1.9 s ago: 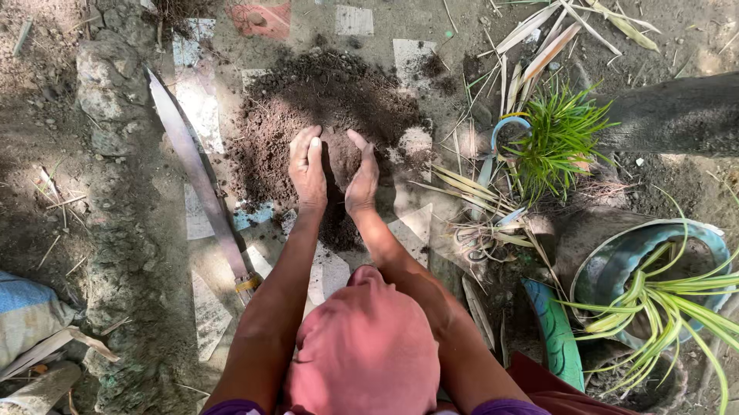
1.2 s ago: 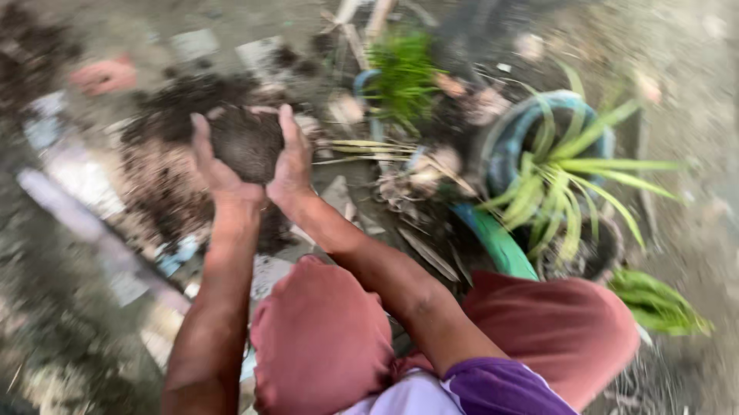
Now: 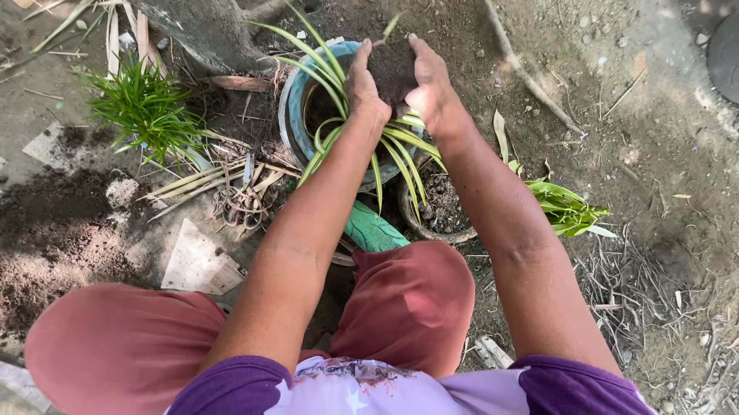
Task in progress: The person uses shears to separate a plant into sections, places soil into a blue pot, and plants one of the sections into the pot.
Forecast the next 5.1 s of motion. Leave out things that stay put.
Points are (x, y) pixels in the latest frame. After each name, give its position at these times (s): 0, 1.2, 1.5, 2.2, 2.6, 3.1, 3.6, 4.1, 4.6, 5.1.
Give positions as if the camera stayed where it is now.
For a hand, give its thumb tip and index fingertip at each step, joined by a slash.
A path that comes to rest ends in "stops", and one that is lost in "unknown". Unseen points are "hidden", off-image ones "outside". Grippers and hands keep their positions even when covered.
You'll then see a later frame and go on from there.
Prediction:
handful of dark soil: (393, 71) (307, 98) hidden hidden hidden hidden hidden hidden hidden hidden
left hand: (365, 43)/(375, 43) (284, 72)/(294, 73) (327, 65)/(328, 69) (320, 152)/(318, 156) (336, 152)/(311, 144) (325, 126)/(327, 127) (322, 125)/(324, 120) (346, 126)/(352, 103) (338, 138)/(331, 126) (347, 144)/(342, 140)
right hand: (414, 36)/(399, 44) (377, 78)/(374, 78) (373, 91)/(369, 86) (353, 55)/(331, 76) (380, 30)/(337, 70) (368, 104)/(369, 103) (371, 106)/(371, 99) (370, 101)/(367, 94) (374, 134)/(366, 126) (368, 131)/(364, 125)

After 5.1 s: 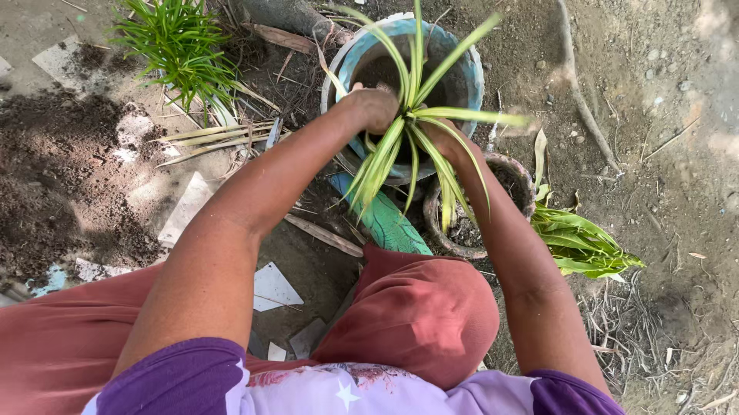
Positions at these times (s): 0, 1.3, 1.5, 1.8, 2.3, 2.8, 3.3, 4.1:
metal shears: (271, 138) (271, 138) (271, 138) (271, 138) (271, 138) (212, 165) (144, 217) (267, 154)
left hand: (387, 128)/(382, 122) (399, 174)/(401, 172) (357, 190)/(364, 182) (250, 136)/(249, 146) (281, 175)/(261, 151) (276, 155)/(274, 135) (276, 132)/(289, 124) (334, 114)/(319, 86)
right hand: (413, 120)/(409, 111) (437, 124)/(434, 128) (442, 136)/(436, 129) (439, 146)/(435, 139) (408, 88)/(414, 65) (408, 126)/(399, 113) (272, 99)/(280, 106) (344, 40)/(341, 32)

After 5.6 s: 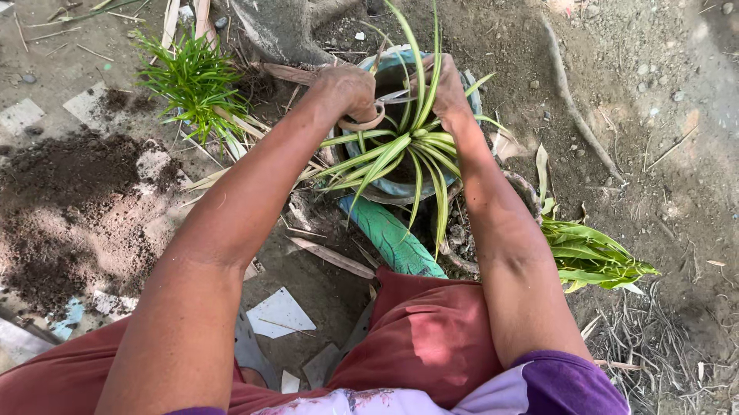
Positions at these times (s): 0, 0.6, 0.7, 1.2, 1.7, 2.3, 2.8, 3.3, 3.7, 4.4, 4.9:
metal shears: (374, 105) (379, 113) (380, 113) (385, 113) (396, 110) (384, 91) (250, 118) (293, 154) (308, 141) (334, 133) (347, 136)
thin dried brown leaf: hidden hidden hidden hidden (437, 48) (457, 49) hidden hidden hidden hidden hidden
striped leaf with brown tip: (379, 58) (379, 58) (379, 58) (379, 58) (379, 58) (379, 58) (379, 58) (379, 58) (379, 58) (383, 79) (388, 74)
left hand: (355, 111)/(353, 106) (363, 120)/(358, 112) (364, 121)/(358, 113) (367, 116)/(366, 110) (383, 111)/(381, 104) (372, 87)/(362, 91) (255, 131)/(227, 140) (300, 172)/(295, 164) (317, 157)/(300, 159) (315, 146)/(309, 147) (329, 137)/(325, 133)
right hand: (411, 79)/(423, 62) (415, 89)/(414, 87) (417, 90)/(417, 87) (422, 91)/(424, 87) (423, 94)/(422, 90) (441, 67)/(441, 67) (356, 74)/(365, 83) (362, 89)/(365, 96) (364, 110)/(367, 110) (380, 87)/(384, 89) (384, 80)/(387, 83)

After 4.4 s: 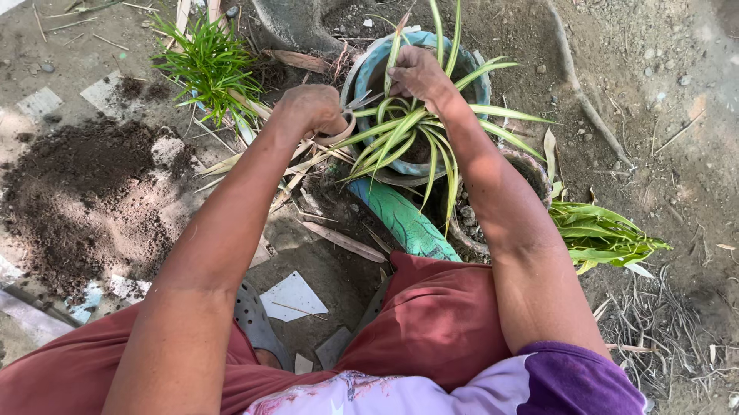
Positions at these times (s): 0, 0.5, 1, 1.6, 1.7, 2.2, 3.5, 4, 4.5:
metal shears: (345, 113) (359, 115) (369, 141) (378, 131) (375, 133) hidden hidden (304, 108) (276, 161)
striped leaf with brown tip: (393, 58) (397, 54) (394, 49) (394, 53) (392, 53) (393, 57) (402, 59) (356, 44) (297, 127)
left hand: (326, 126)/(321, 128) (340, 117)/(336, 113) (345, 148)/(343, 149) (356, 137)/(352, 143) (357, 138)/(355, 142) (380, 135)/(375, 124) (387, 118)/(384, 121) (289, 135)/(282, 139) (278, 184)/(276, 178)
right hand: (388, 68)/(393, 69) (392, 62)/(395, 64) (388, 64)/(393, 68) (390, 62)/(393, 65) (388, 62)/(392, 66) (394, 64)/(398, 63) (400, 63)/(396, 66) (362, 41)/(358, 44) (459, 162)/(454, 170)

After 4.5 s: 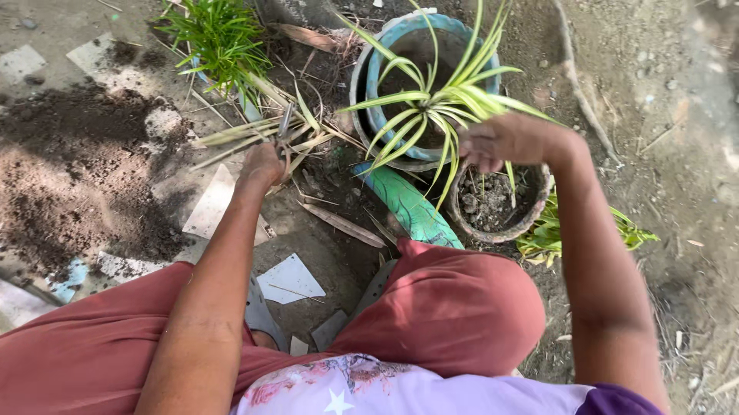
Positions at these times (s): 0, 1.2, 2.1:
metal shears: (281, 138) (271, 151) (271, 151)
left hand: (280, 163)/(277, 157) (410, 68)/(408, 69) (420, 98)/(412, 99)
right hand: (473, 146)/(466, 154) (443, 107)/(443, 99) (445, 104)/(443, 104)

